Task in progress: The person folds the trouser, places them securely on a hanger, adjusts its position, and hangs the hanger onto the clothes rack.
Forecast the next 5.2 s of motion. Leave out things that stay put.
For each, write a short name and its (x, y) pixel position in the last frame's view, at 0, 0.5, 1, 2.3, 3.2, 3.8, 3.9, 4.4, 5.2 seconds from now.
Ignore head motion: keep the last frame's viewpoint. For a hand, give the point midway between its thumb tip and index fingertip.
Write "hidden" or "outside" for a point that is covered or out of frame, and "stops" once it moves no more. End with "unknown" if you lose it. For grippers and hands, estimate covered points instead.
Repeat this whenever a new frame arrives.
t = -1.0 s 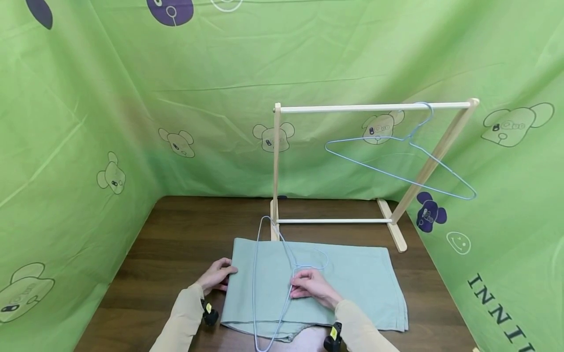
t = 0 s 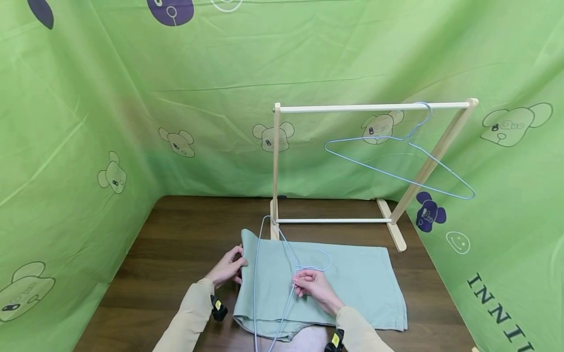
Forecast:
pale green trousers: (321, 286) (323, 286) (326, 286) (334, 287) stops
light blue wire hanger: (282, 278) (286, 281) (293, 282) (307, 280) (304, 279) (304, 277) (304, 277) (304, 275) (294, 273)
left hand: (260, 261) (269, 261) (278, 261) (314, 268) (312, 290) unknown
right hand: (307, 281) (312, 284) (319, 286) (331, 282) (328, 283) (327, 282) (327, 282) (328, 279) (312, 271)

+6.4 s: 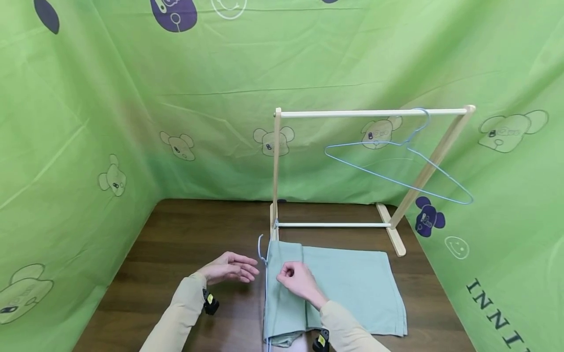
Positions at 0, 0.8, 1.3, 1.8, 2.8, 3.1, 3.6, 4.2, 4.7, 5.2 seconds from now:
pale green trousers: (333, 290) (333, 290) (333, 291) (333, 291) (334, 290) (334, 288) (335, 288) (334, 287) (330, 285) (329, 280)
light blue wire hanger: (267, 276) (268, 276) (265, 276) (257, 275) (248, 276) (249, 276) (254, 273) (266, 271) (259, 266) (263, 264)
left hand: (265, 267) (282, 268) (283, 269) (272, 271) (256, 272) (256, 271) (264, 266) (275, 262) (267, 258) (271, 255)
right hand: (297, 278) (318, 274) (314, 277) (314, 278) (306, 273) (306, 270) (315, 262) (331, 255) (316, 249) (337, 249)

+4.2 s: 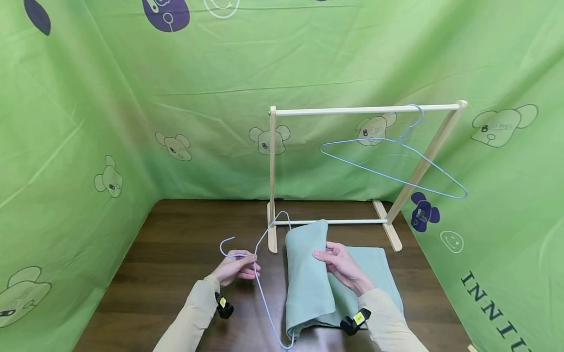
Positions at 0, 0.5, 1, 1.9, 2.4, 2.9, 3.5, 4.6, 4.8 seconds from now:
right hand: (328, 252) (313, 247) (334, 246) (357, 277) (350, 259) (353, 255) (367, 261) (376, 281) (379, 281)

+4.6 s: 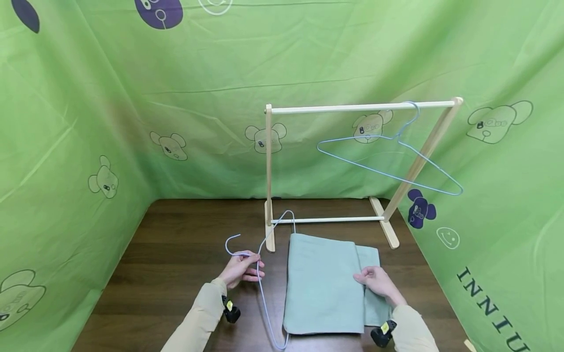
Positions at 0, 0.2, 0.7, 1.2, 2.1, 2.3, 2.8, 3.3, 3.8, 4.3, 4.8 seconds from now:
right hand: (373, 279) (376, 279) (384, 278) (386, 281) (373, 270) (376, 271) (381, 273) (384, 274) (381, 280) stops

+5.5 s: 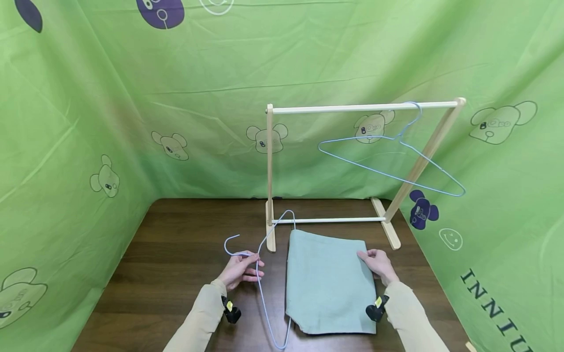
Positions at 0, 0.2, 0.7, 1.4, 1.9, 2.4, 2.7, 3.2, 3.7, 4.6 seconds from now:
pale green trousers: (330, 284) (331, 283) (331, 283) (331, 284) (332, 283) (332, 279) (331, 276) (327, 270) (319, 269) (313, 258)
light blue wire hanger: (266, 269) (266, 269) (266, 269) (269, 267) (272, 264) (280, 253) (286, 244) (301, 235) (313, 222) (320, 200)
left hand: (274, 258) (274, 258) (273, 258) (278, 256) (283, 251) (292, 240) (300, 231) (318, 217) (327, 203) (321, 178)
right hand: (377, 255) (377, 253) (380, 253) (382, 253) (383, 254) (380, 256) (377, 256) (354, 250) (334, 235) (337, 206)

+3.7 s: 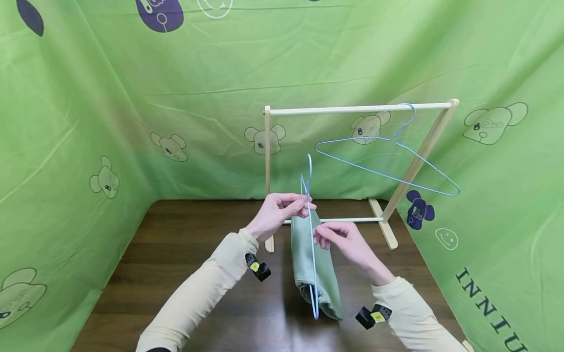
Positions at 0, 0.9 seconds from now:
pale green trousers: (316, 267) (309, 256)
light blue wire hanger: (310, 221) (316, 199)
left hand: (323, 202) (317, 177)
right hand: (330, 233) (333, 205)

